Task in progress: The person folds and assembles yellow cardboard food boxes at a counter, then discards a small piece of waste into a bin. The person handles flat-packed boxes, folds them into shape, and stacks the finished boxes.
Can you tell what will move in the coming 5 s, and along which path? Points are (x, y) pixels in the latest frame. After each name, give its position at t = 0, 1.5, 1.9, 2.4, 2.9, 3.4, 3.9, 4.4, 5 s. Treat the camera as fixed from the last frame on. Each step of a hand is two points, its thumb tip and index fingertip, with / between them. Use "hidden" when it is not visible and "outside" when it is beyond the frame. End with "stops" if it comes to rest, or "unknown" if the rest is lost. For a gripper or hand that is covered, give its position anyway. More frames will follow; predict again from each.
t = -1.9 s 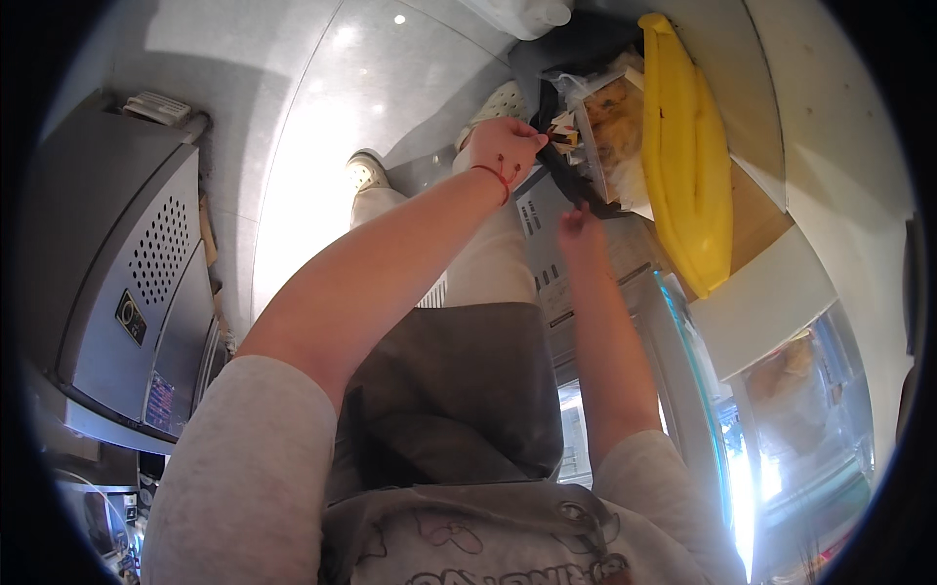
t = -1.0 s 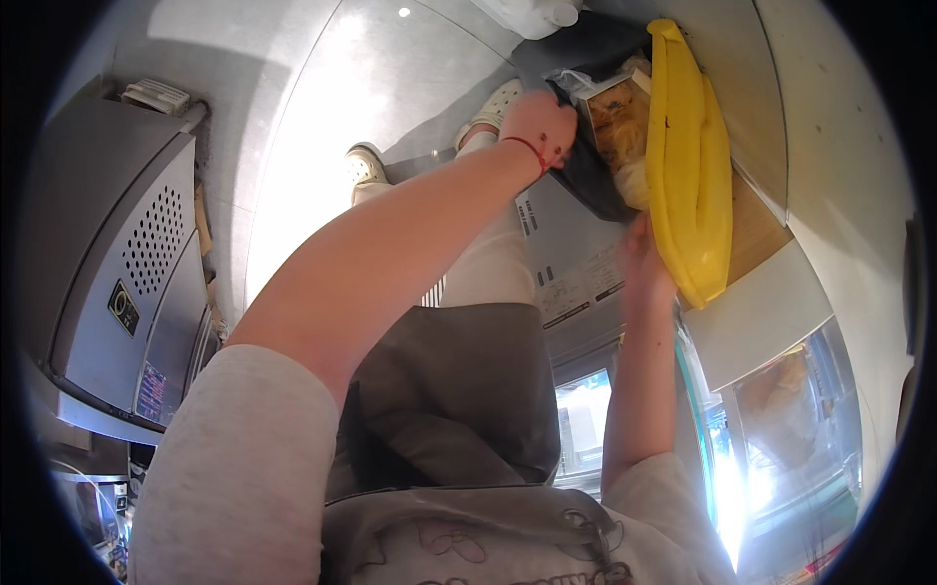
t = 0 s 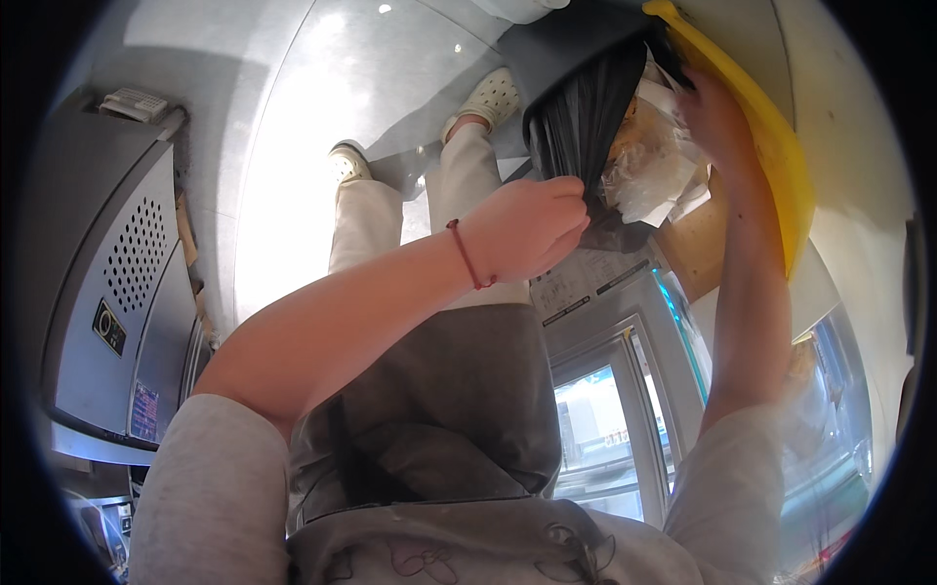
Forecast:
black trash bag with waste: (615, 143) (608, 143) (613, 162) (617, 153) (607, 151) (590, 147) (603, 145) (601, 134) (611, 136)
yellow bin lid: (758, 135) (720, 156) (745, 176) (763, 196) (803, 206) (769, 204) (761, 214) (773, 220) (770, 222)
left hand: (582, 224)/(556, 226) (593, 119)/(612, 120) (596, 113)/(618, 115) (606, 119)/(619, 110) (493, 161)/(483, 134) (515, 163)/(508, 161) (609, 163)/(579, 172) (614, 151)/(584, 167) (624, 153)/(590, 164)
right hand: (683, 91)/(680, 70) (621, 135)/(607, 118) (638, 109)/(650, 75) (697, 158)/(696, 154) (742, 188)/(742, 183) (683, 158)/(671, 151) (682, 110)/(680, 108) (704, 135)/(704, 138) (684, 105)/(679, 104)

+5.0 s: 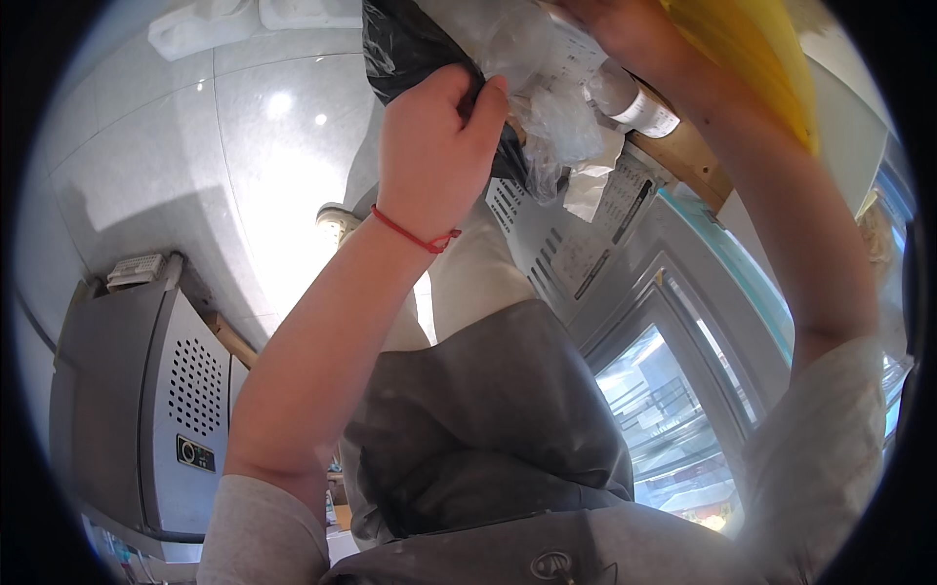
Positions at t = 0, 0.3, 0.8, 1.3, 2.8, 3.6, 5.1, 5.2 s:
black trash bag with waste: (490, 73) (494, 78) (497, 89) (490, 94) (552, 84) (509, 312) (231, 276) (235, 275)
yellow bin lid: (758, 61) (760, 68) (784, 57) hidden (749, 28) outside (525, 67) (525, 67)
white paper slip: (589, 184) (591, 179) (586, 181) (574, 184) (671, 227) (657, 496) (472, 118) (479, 114)
left hand: (499, 85)/(473, 123) (491, 88)/(464, 125) (490, 161)/(464, 164) (455, 125)/(446, 142) (547, 28)/(543, 86) (374, 522)/(399, 468) (201, 373)/(210, 356) (200, 367)/(210, 350)
right hand: outside (627, 9)/(636, 10) (654, 23)/(663, 20) (657, 13)/(673, 10) (588, 85)/(528, 74) (675, 60)/(639, 32) (449, 133)/(457, 117) (450, 129)/(460, 115)

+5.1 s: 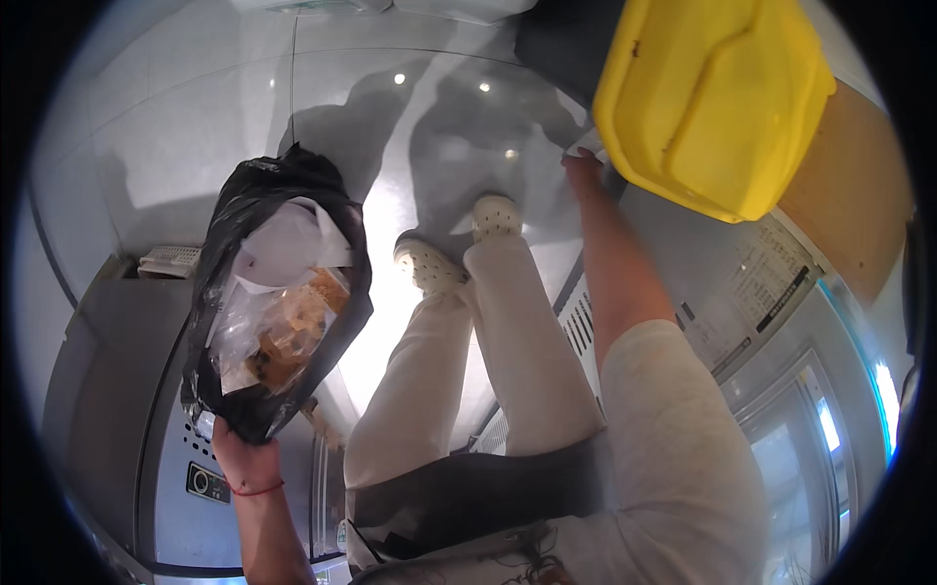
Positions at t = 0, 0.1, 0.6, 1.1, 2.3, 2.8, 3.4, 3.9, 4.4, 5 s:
black trash bag with waste: (278, 292) (285, 293) (255, 417) hidden hidden hidden hidden (116, 415) (175, 454) (201, 479)
white paper slip: (587, 145) (593, 142) (472, 450) hidden hidden hidden hidden (118, 432) (178, 465) (212, 492)
left hand: (223, 407)/(238, 390) (223, 399)/(238, 383) (229, 492)/(236, 509) unknown
right hand: (560, 158)/(569, 141) (560, 154)/(571, 140) (526, 520)/(503, 522) unknown

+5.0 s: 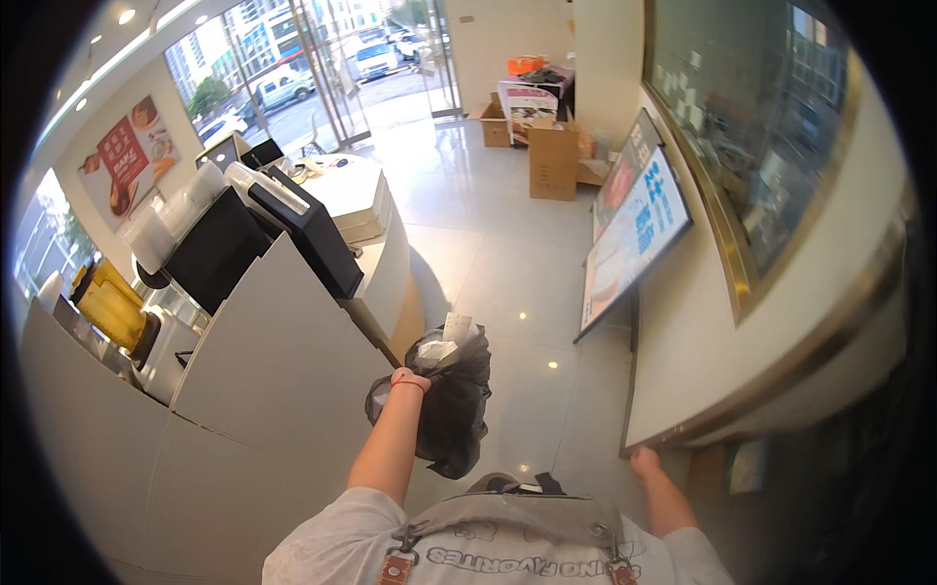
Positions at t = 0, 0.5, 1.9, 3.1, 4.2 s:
black trash bag with waste: (442, 398) (465, 251) (405, 141) (383, 110) (379, 96)
white paper slip: (433, 352) (472, 230) (404, 138) (384, 109) (378, 96)
left hand: (427, 380)/(418, 377) (466, 247)/(457, 249) (409, 137)/(406, 140) (384, 109)/(383, 111) (372, 96)/(372, 97)
right hand: (633, 455)/(635, 456) (605, 342)/(603, 344) (495, 131)/(497, 134) (427, 98)/(428, 100) (417, 86)/(416, 87)

